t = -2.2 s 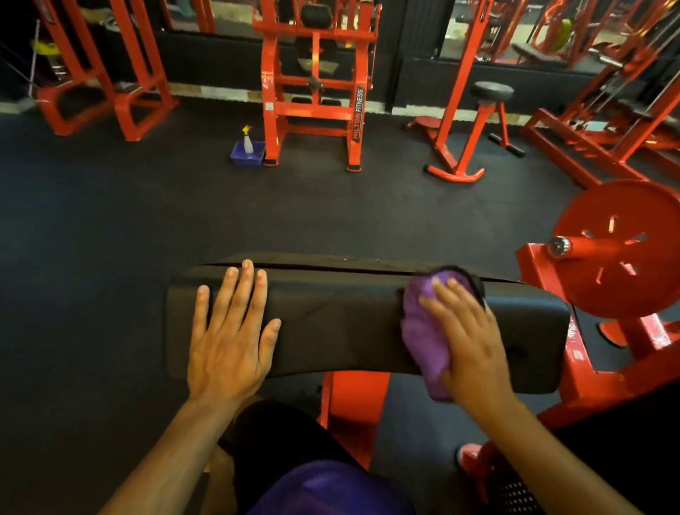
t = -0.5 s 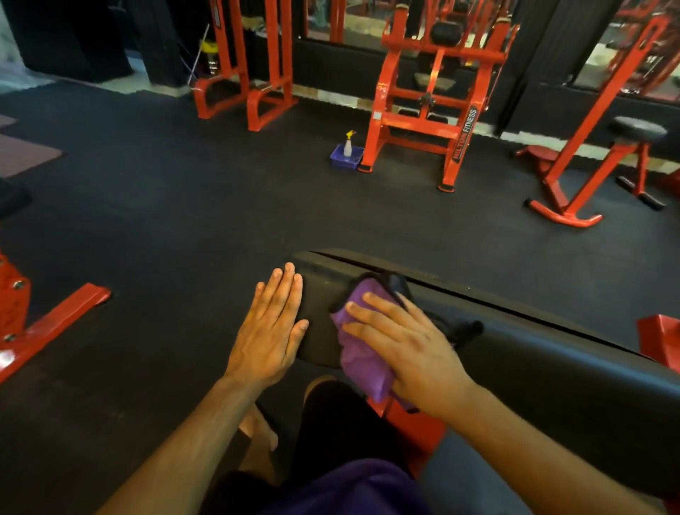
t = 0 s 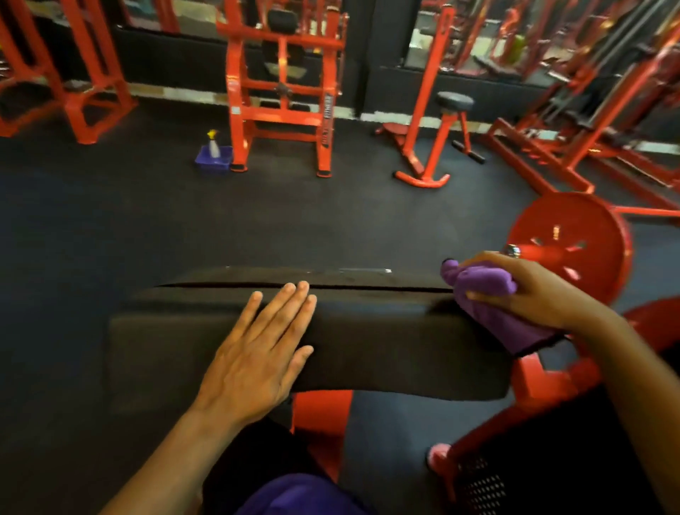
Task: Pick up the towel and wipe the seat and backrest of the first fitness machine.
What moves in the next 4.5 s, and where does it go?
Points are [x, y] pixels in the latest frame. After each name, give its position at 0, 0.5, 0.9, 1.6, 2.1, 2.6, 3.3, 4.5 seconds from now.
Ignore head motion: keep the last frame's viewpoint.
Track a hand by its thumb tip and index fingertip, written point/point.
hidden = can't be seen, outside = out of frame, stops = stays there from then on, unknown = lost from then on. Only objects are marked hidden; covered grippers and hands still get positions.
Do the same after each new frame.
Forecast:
purple towel with black trim: [497, 304] [384, 306] [481, 305] [415, 287] [255, 289] [243, 285] [213, 287] [151, 302]
left hand: [304, 342]/[304, 292] [313, 333]/[309, 288] [309, 336]/[307, 292] [231, 353]/[197, 309] [209, 358]/[180, 313] [209, 362]/[183, 316] [193, 381]/[176, 336] [176, 372]/[145, 334]
right hand: [468, 295]/[460, 273] [363, 299]/[366, 282] [458, 290]/[452, 280] [387, 287]/[375, 270] [233, 300]/[215, 281] [222, 296]/[201, 279] [189, 299]/[169, 282] [143, 327]/[141, 320]

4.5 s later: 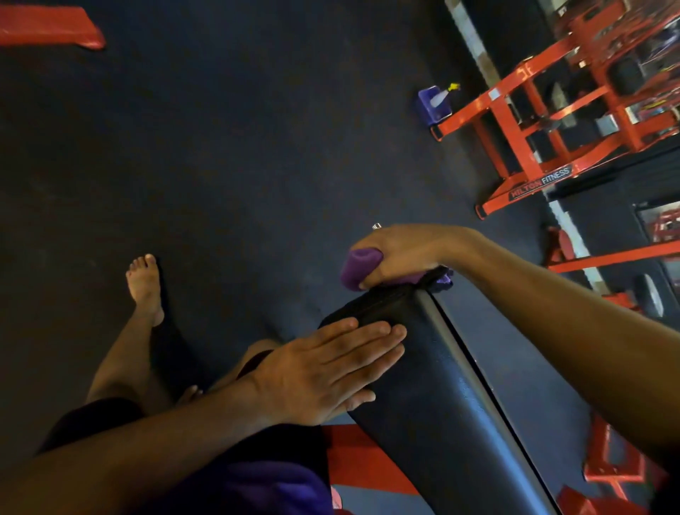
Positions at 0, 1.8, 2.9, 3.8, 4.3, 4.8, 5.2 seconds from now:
purple towel with black trim: [388, 272] [401, 347] [391, 414] [454, 304] [458, 314] [462, 321] [450, 299]
left hand: [371, 376]/[392, 331] [385, 274]/[396, 272] [412, 273]/[420, 276] [423, 317]/[441, 277] stops
right hand: [363, 283]/[363, 271] [394, 384]/[360, 338] [374, 452]/[356, 413] [442, 295]/[438, 272] [440, 305]/[437, 286] [447, 314]/[440, 287] [439, 299]/[435, 283]

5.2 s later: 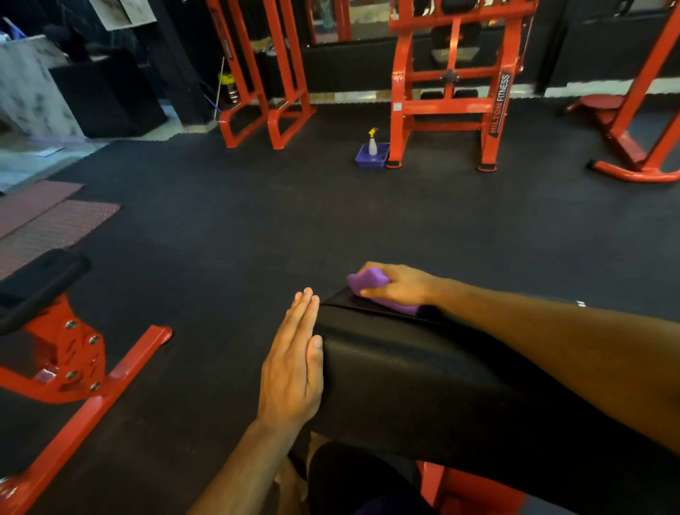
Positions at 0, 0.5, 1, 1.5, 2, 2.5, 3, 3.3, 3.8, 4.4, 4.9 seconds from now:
purple towel with black trim: [380, 290] [484, 291] [483, 326] [531, 334] [603, 339] [559, 328] [616, 345] outside outside [674, 329] [549, 303]
left hand: [314, 332]/[313, 296] [359, 326]/[363, 298] [408, 328]/[410, 298] [406, 325]/[409, 301] [442, 319]/[438, 297] [500, 350]/[499, 324] [505, 347]/[501, 323] [538, 333]/[524, 323] [538, 348]/[541, 327] [486, 323]/[483, 306] [485, 323]/[481, 304]
right hand: [368, 299]/[363, 290] [455, 285]/[448, 275] [458, 324]/[445, 307] [504, 334]/[488, 314] [550, 333]/[529, 310] [543, 332]/[538, 316] [585, 342]/[571, 322] outside [675, 357]/[664, 339] [644, 325]/[635, 318] [536, 304]/[526, 298]

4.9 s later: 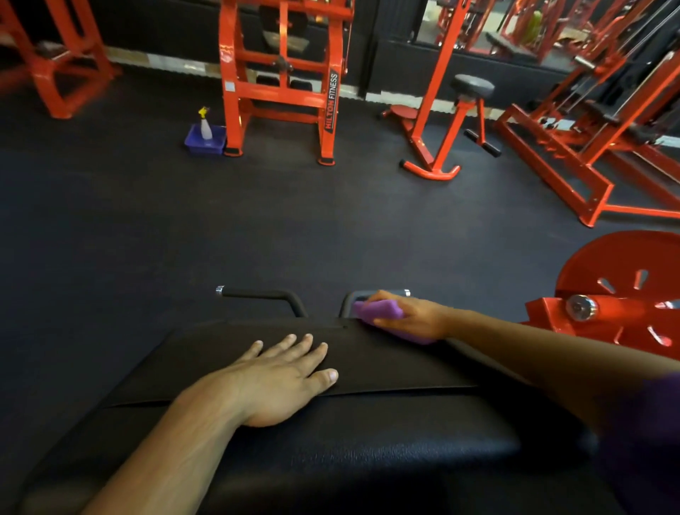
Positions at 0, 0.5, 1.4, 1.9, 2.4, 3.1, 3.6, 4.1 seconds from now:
purple towel with black trim: [388, 317] [413, 316] [255, 317] [447, 319] [213, 315] [488, 333] [550, 356] [478, 316]
left hand: [333, 371]/[328, 340] [273, 382]/[277, 344] [229, 388]/[239, 351] [227, 389]/[239, 354] [229, 390]/[238, 353] [373, 419]/[358, 366] [474, 431]/[455, 372] [416, 375]/[419, 349]
right hand: [378, 321]/[369, 314] [400, 320]/[394, 314] [243, 325]/[234, 315] [427, 326]/[421, 320] [193, 327]/[193, 320] [446, 328]/[435, 314] [531, 340]/[523, 332] [454, 313]/[452, 312]

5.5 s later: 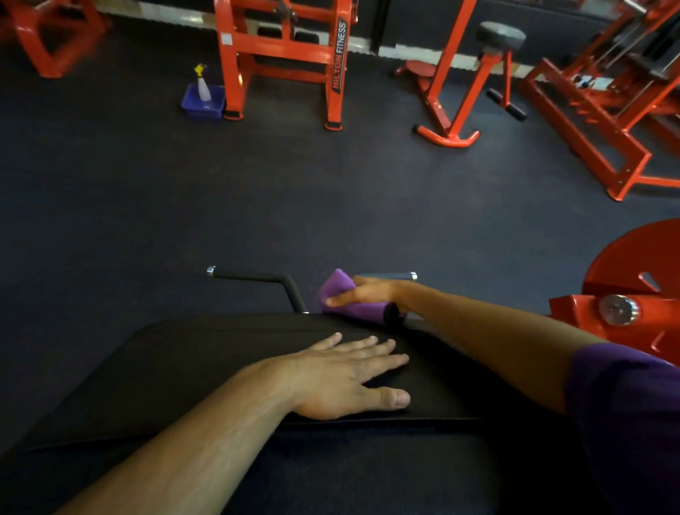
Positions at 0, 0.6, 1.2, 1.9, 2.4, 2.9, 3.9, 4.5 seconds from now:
purple towel with black trim: [353, 299] [430, 305] [359, 299] [358, 304] [297, 296] [281, 288] [213, 303] [136, 316]
left hand: [404, 397]/[407, 353] [405, 397]/[408, 354] [247, 419]/[264, 365] [246, 414]/[259, 361] [209, 424]/[216, 362] [170, 430]/[187, 370] [175, 426]/[193, 370] [166, 429]/[186, 372]
right hand: [326, 308]/[333, 302] [410, 308]/[412, 304] [329, 302]/[337, 301] [329, 311]/[335, 311] [263, 303]/[281, 296] [254, 282]/[266, 293] [176, 310]/[208, 300] [108, 300]/[138, 306]

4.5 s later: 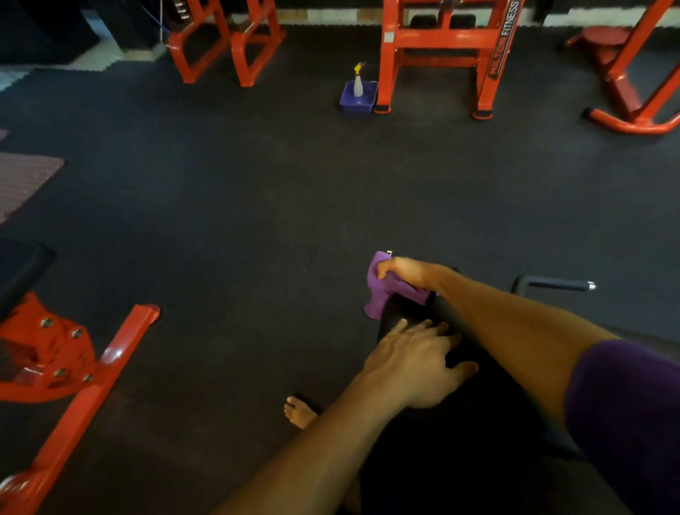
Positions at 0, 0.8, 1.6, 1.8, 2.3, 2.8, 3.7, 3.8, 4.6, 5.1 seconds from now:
purple towel with black trim: [390, 285] [209, 300] [90, 244] [84, 217] outside outside outside outside outside outside
left hand: [476, 361]/[464, 330] [141, 346]/[147, 334] [66, 258]/[71, 255] [55, 232]/[56, 229] outside outside outside outside outside outside
right hand: [381, 271]/[385, 277] [184, 279]/[195, 278] [63, 227]/[73, 235] [58, 201]/[73, 211] outside outside outside outside outside outside

